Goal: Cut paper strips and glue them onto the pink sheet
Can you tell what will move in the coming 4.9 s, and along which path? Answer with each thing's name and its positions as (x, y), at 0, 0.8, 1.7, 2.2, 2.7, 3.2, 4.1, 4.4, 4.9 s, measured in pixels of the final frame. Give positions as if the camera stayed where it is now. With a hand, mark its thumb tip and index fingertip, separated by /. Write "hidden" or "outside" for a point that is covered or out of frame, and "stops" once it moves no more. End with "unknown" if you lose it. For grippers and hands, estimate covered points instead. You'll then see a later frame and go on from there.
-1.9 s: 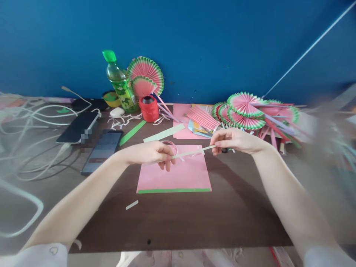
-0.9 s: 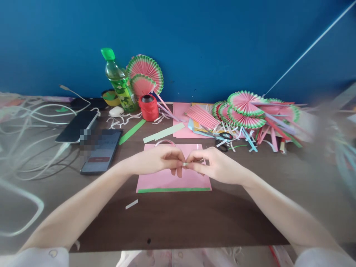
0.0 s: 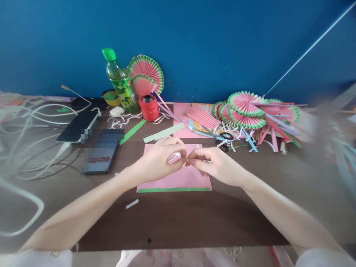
narrow pale green paper strip: (186, 161) (188, 158) (194, 150) (187, 165) (189, 177) (201, 138) (177, 167) (180, 169) (178, 177)
thin roll of double-sided tape: (166, 145) (166, 145) (166, 145) (167, 151) (145, 129) stops
wide pale green paper strip: (164, 133) (164, 133) (164, 133) (164, 133) (155, 118) (156, 125) (156, 125) (156, 125) hidden
left hand: (185, 160)/(184, 163) (180, 157)/(182, 161) (139, 129)/(137, 133) (167, 163)/(164, 157) (148, 137)/(151, 132) (165, 162)/(167, 155) (174, 170)/(173, 176) (170, 174)/(170, 177) (151, 181)/(156, 181)
right hand: (193, 162)/(189, 168) (195, 160)/(191, 166) (205, 151)/(203, 157) (196, 165)/(194, 169) (198, 175)/(194, 179) (209, 139)/(209, 144) (192, 165)/(186, 168) (196, 167)/(196, 170) (199, 177)/(201, 178)

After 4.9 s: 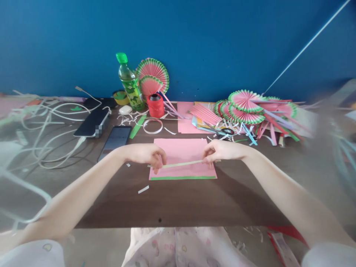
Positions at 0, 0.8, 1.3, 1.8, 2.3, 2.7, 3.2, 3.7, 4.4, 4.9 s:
left hand: (160, 167)/(164, 168) (164, 163)/(162, 165) (165, 168)/(163, 166) stops
right hand: (203, 164)/(204, 166) (209, 162)/(208, 161) (208, 165)/(210, 165) (210, 166)/(211, 166) stops

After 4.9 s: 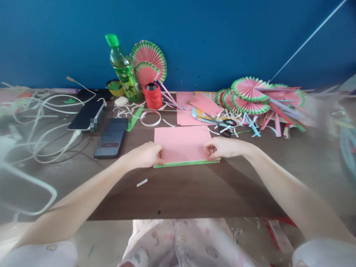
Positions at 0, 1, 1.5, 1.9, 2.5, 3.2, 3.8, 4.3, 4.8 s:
narrow pale green paper strip: (185, 162) (186, 162) (185, 161) (186, 161) (189, 161) (203, 160) (209, 158) stops
left hand: (164, 163)/(158, 163) (163, 163)/(155, 163) (155, 164)/(149, 163) (171, 159)/(163, 157) (170, 162)/(187, 164) (186, 165)/(200, 162) (194, 165)/(205, 160) stops
right hand: (210, 160)/(213, 158) (211, 160)/(213, 158) (210, 160)/(212, 157) (211, 160)/(213, 157) (211, 161)/(214, 157) (210, 160)/(213, 157) (214, 159)/(215, 157) (214, 159)/(215, 156) (215, 158)/(220, 154)

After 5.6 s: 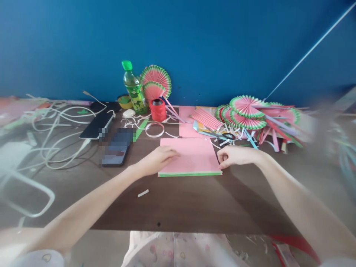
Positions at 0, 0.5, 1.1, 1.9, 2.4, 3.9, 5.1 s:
bright green paper strip: (141, 129) (141, 129) (143, 121) (138, 132) (134, 102) (172, 133) (167, 123)
black-handled scissors: (225, 137) (225, 137) (225, 137) (225, 137) (221, 138) (244, 103) (194, 135)
left hand: (175, 159)/(182, 158) (168, 167)/(175, 155) (139, 120)/(143, 120) (137, 121)/(139, 120) (135, 101)/(126, 88) (178, 132)/(175, 133) (169, 120)/(168, 125)
right hand: (220, 169)/(225, 166) (208, 150)/(213, 153) (190, 134)/(194, 137) (204, 120)/(207, 126) (225, 139)/(220, 134) (240, 110)/(241, 104) (193, 145)/(191, 140)

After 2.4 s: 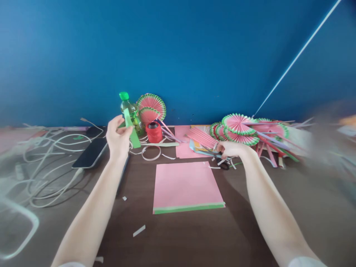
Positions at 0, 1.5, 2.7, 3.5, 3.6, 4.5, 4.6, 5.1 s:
bright green paper strip: (132, 129) (170, 157) (164, 146) (162, 141) stops
black-handled scissors: (220, 158) (236, 125) (192, 159) (185, 166) (185, 165) (185, 165) (185, 164) (184, 161)
left hand: (133, 129)/(124, 118) (176, 156)/(173, 156) (167, 144)/(165, 148) (165, 139)/(163, 144) (166, 139)/(163, 144) (167, 140)/(163, 145) stops
right hand: (224, 159)/(218, 153) (233, 131)/(233, 125) (193, 169)/(190, 163) (182, 172)/(184, 171) (182, 171)/(184, 171) stops

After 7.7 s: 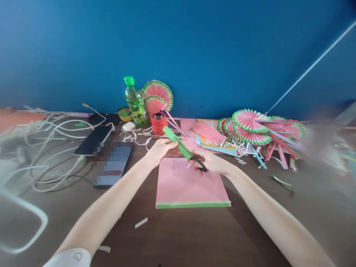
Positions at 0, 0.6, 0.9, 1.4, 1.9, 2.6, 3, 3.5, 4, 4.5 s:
bright green paper strip: (178, 143) (181, 147) (182, 149) (183, 149) (186, 155) (187, 157) (188, 160) (189, 160) (184, 155) (183, 154)

